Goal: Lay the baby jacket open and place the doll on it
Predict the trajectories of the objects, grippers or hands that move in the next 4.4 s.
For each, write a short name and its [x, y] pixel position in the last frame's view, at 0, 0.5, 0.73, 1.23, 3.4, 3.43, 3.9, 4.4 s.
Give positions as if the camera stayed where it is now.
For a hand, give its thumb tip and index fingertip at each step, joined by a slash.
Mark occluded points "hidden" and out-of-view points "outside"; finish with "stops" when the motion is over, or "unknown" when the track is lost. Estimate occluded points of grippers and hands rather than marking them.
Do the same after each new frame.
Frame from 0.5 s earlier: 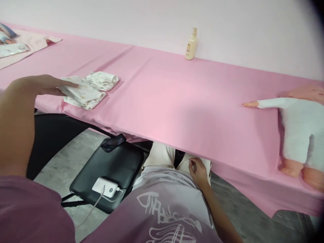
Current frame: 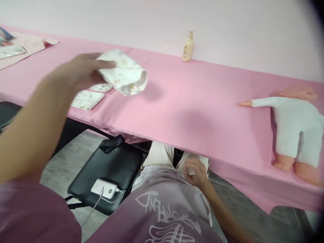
white patterned baby jacket: [124, 73] [221, 118] [215, 117] [204, 107] [183, 110] [183, 111] [186, 108] [189, 106]
left hand: [122, 68]/[129, 68] [211, 127]/[210, 127] [200, 116]/[197, 113] [198, 101]/[194, 104] [155, 83]/[152, 82] [154, 84]/[152, 84] [154, 79]/[152, 80] [151, 82]/[148, 79]
right hand: [186, 165]/[183, 165] [200, 132]/[210, 111] [202, 120]/[210, 106] [209, 106]/[209, 102] [176, 100]/[180, 96] [175, 100]/[179, 96] [207, 83]/[208, 81] [241, 109]/[244, 102]

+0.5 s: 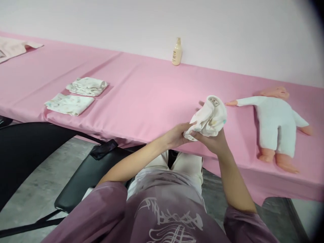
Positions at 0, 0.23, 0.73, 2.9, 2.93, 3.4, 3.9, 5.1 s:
white patterned baby jacket: [209, 117] [203, 117] [192, 108] [176, 112] [175, 112] [178, 110] [181, 108] [180, 102]
left hand: [200, 127]/[199, 127] [189, 116]/[187, 114] [185, 103]/[184, 106] [146, 87]/[143, 86] [146, 87]/[143, 87] [145, 83]/[143, 83] [142, 86]/[140, 83] [156, 85]/[153, 84]
right hand: [189, 131]/[199, 111] [191, 120]/[198, 106] [196, 107]/[197, 103] [167, 102]/[171, 98] [166, 103]/[171, 98] [196, 86]/[196, 84] [228, 109]/[231, 102] [206, 95]/[210, 98]

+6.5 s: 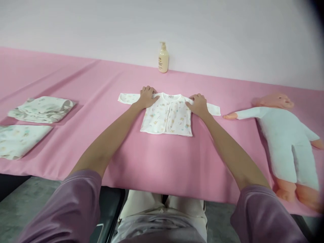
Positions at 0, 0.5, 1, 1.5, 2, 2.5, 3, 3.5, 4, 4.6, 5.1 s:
white patterned baby jacket: [168, 114] [169, 112] [169, 110] [170, 108] [171, 107] [168, 111] [166, 110] [168, 110] [171, 114] [168, 107] [166, 107]
left hand: [158, 97]/[155, 94] [142, 93]/[140, 91] [144, 94]/[141, 94] [169, 128]/[162, 123] [161, 119]/[158, 119] [127, 104]/[127, 106] [144, 111]/[143, 103] [157, 101]/[153, 93] [174, 104]/[175, 96] [189, 92]/[191, 88] [185, 93]/[188, 92]
right hand: [186, 103]/[188, 100] [198, 100]/[203, 104] [195, 106]/[198, 105] [171, 127]/[175, 124] [175, 124]/[177, 123] [191, 116]/[195, 117] [188, 116]/[194, 118] [192, 114]/[192, 113] [206, 111]/[207, 111] [212, 115]/[212, 107] [189, 118]/[189, 108]

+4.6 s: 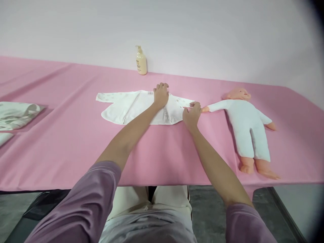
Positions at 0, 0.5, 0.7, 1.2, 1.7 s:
left hand: [167, 92]/[169, 88] [163, 92]/[167, 92] [160, 93]/[162, 93] [164, 99]/[164, 96] [166, 101]/[167, 94]
right hand: [188, 110]/[188, 104] [167, 115]/[168, 107] [168, 115]/[168, 105] [168, 116]/[164, 109] [170, 114]/[173, 105]

